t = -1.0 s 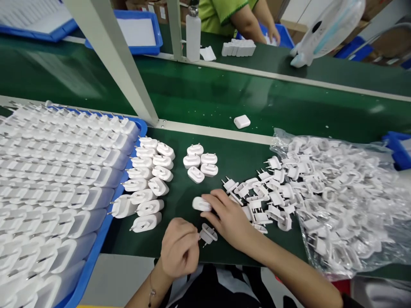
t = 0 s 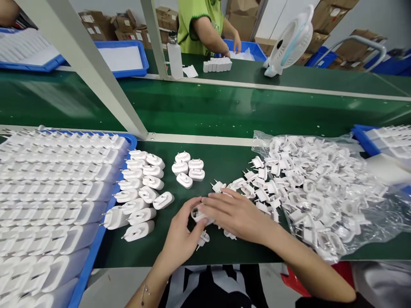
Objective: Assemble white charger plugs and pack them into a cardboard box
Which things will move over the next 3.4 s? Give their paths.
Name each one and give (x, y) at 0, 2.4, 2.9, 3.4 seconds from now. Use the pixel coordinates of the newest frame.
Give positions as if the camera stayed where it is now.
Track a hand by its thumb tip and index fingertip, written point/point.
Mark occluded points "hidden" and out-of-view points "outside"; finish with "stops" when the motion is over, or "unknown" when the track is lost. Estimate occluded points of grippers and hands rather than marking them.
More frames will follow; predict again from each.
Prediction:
white charger body: (202, 215) hidden (191, 216) (190, 221)
white two-pin plug cap: hidden (262, 193) (264, 196) (203, 211)
right hand: (222, 215)/(205, 207) (262, 196)/(260, 183) (263, 200)/(263, 194) (206, 213)/(202, 207)

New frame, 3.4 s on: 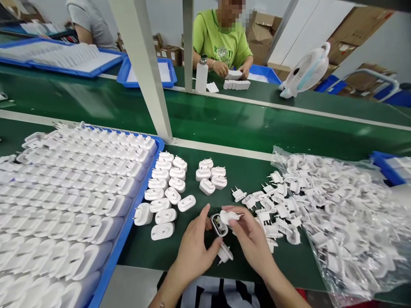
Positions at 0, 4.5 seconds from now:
left hand: (215, 235)/(207, 205) (215, 243)/(211, 219)

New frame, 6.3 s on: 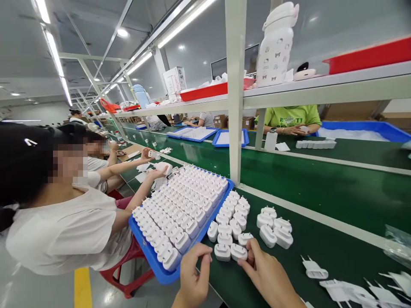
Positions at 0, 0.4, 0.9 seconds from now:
left hand: (208, 260)/(215, 257) (247, 274)/(248, 266) (245, 277)/(250, 278)
right hand: (246, 256)/(248, 255) (310, 236)/(310, 232) (287, 241)/(283, 211)

